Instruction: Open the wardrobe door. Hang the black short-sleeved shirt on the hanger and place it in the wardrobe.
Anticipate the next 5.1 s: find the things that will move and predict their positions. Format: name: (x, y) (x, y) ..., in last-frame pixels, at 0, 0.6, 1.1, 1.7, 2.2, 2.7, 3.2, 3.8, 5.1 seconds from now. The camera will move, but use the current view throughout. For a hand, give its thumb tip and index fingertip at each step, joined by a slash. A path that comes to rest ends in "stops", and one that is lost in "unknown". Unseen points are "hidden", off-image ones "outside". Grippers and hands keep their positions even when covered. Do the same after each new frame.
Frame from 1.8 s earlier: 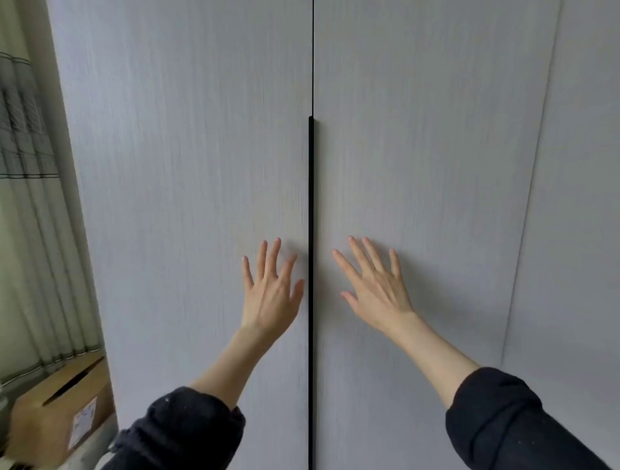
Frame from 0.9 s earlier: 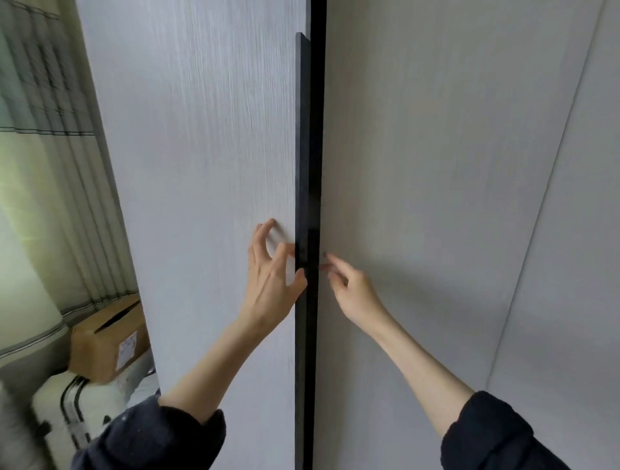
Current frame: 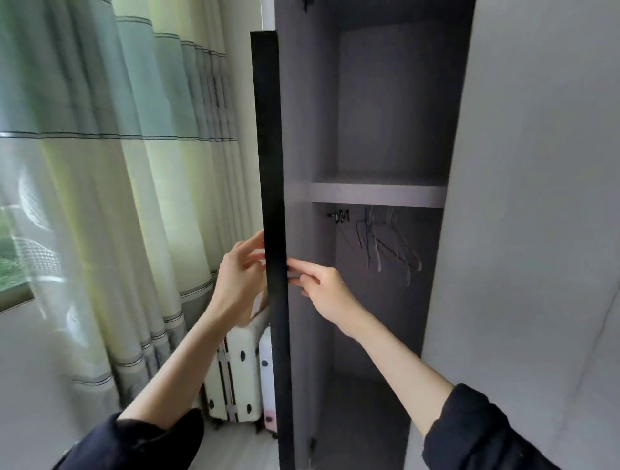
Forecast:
wardrobe door with long black handle: (279, 237) (266, 222) (266, 222) (266, 222) (266, 222) hidden hidden hidden hidden
plain light-grey wardrobe door: (533, 233) (533, 233) (533, 233) (573, 196) (595, 240) outside outside outside outside
left hand: (256, 266)/(286, 226) (294, 247)/(307, 225) (443, 219)/(439, 203) (455, 210)/(470, 194) (495, 239)/(530, 215) outside outside outside unknown
right hand: (306, 275)/(285, 259) (350, 253)/(343, 238) (492, 227)/(492, 202) (504, 231)/(502, 208) (544, 268)/(539, 246) outside outside outside unknown

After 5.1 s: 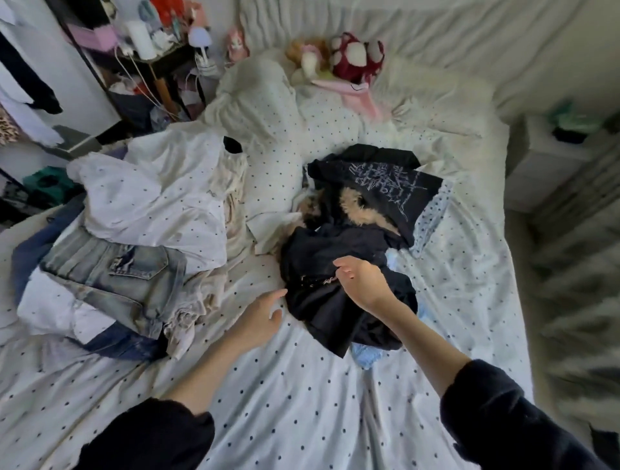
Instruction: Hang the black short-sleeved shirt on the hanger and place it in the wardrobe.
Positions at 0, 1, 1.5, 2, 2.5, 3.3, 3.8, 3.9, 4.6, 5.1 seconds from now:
black short-sleeved printed shirt: (329, 276) (324, 288) (269, 348) (268, 408) (252, 413) outside hidden hidden hidden hidden
left hand: (279, 307)/(285, 285) (296, 269)/(294, 267) (185, 214)/(191, 189) (271, 324)/(255, 208) (208, 265)/(209, 265) unknown
right hand: (339, 268)/(334, 260) (343, 273)/(340, 263) (307, 230)/(317, 199) (274, 244)/(285, 246) (291, 350)/(293, 345) outside unknown

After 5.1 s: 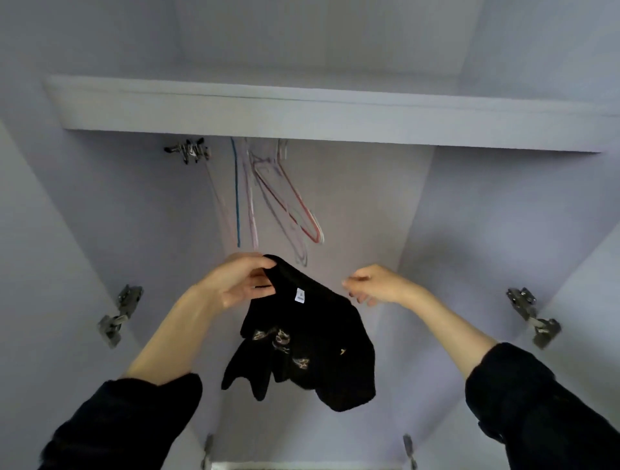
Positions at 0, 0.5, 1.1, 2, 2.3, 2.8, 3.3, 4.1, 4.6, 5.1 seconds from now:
black short-sleeved printed shirt: (305, 339) (261, 312) (278, 303) (279, 347) (266, 341) (295, 318) (304, 320) (293, 308) (301, 310) (316, 313)
white hanger with metal hook: hidden (306, 207) (332, 192) (379, 295) (374, 291) (326, 283) (328, 269) (278, 256) (304, 257) (338, 267)
left hand: (275, 267)/(280, 263) (248, 249)/(255, 244) (262, 244)/(267, 240) (262, 281)/(264, 284) (260, 280)/(261, 280) (308, 273)/(313, 272) (300, 262)/(304, 263) (247, 249)/(256, 249) (278, 256)/(282, 257) (259, 255)/(263, 260)
right hand: (344, 282)/(347, 291) (300, 209)/(301, 213) (333, 199)/(334, 213) (375, 288)/(367, 289) (373, 282)/(365, 287) (318, 266)/(318, 276) (344, 272)/(349, 285) (353, 286)/(364, 290) (337, 282)/(348, 273) (337, 265)/(330, 271)

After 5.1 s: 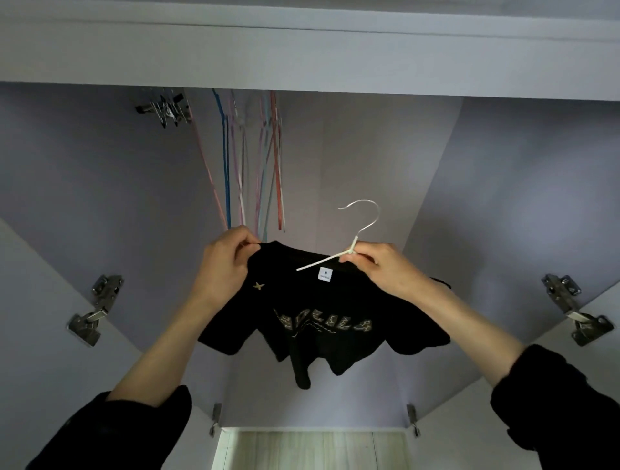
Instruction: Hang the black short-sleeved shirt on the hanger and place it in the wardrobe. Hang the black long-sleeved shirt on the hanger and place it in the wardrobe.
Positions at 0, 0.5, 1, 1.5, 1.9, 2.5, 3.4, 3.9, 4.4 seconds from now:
black short-sleeved printed shirt: (320, 315) (348, 329) (416, 355) (483, 296) (475, 219) (486, 234) (546, 268) hidden hidden
white hanger with metal hook: (347, 266) (367, 267) (452, 277) (508, 205) (508, 148) (525, 138) (608, 164) hidden hidden
left hand: (251, 244)/(256, 249) (303, 272)/(305, 272) (355, 269)/(365, 253) (408, 167)/(471, 105) (401, 156)/(477, 90) (406, 155)/(478, 89) (590, 432)/(618, 415) unknown
right hand: (345, 254)/(337, 260) (366, 249)/(358, 256) (444, 278)/(442, 281) (475, 220)/(465, 205) (486, 154)/(479, 140) (500, 159)/(496, 144) outside unknown

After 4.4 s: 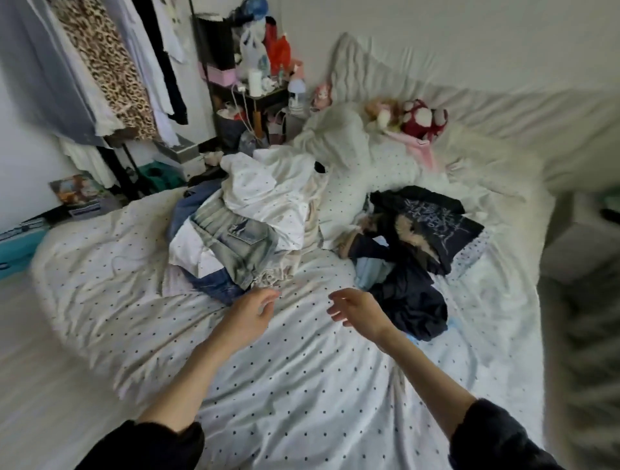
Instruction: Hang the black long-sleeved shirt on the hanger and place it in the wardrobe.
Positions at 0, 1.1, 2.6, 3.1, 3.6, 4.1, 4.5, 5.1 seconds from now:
black long-sleeved shirt: (412, 300) (410, 280) (391, 278) (395, 273) (377, 293) hidden hidden hidden
left hand: (273, 301)/(280, 291) (392, 285)/(380, 278) (398, 311)/(397, 311) (387, 222)/(395, 222) (213, 197)/(230, 190) unknown
right hand: (337, 300)/(328, 300) (386, 307)/(382, 303) (416, 300)/(420, 320) (385, 295)/(385, 297) (421, 211)/(408, 200) outside unknown

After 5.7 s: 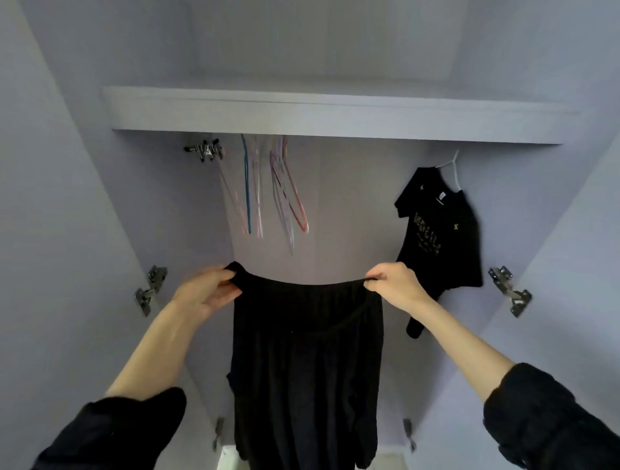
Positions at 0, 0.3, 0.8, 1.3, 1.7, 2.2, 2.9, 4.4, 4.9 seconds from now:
black long-sleeved shirt: (308, 368) (268, 330) (237, 282) (272, 287) (291, 310) (292, 320) (299, 319) (301, 293) (299, 304)
white notched wire hanger: hidden hidden (290, 201) (307, 195) (341, 197) (369, 232) (365, 280) (332, 228) (300, 249)
left hand: (235, 277)/(240, 271) (240, 249)/(242, 245) (232, 230)/(234, 225) (245, 230)/(247, 225) (262, 243)/(265, 245) (280, 256)/(283, 259) (275, 266)/(276, 267) (304, 221)/(307, 220) (269, 240)/(270, 241)
right hand: (365, 282)/(360, 281) (320, 239)/(320, 248) (289, 198)/(286, 197) (310, 183)/(301, 179) (340, 192)/(333, 186) (370, 227)/(373, 240) (362, 262)/(368, 272) (338, 317)/(335, 299) (381, 267)/(382, 265)

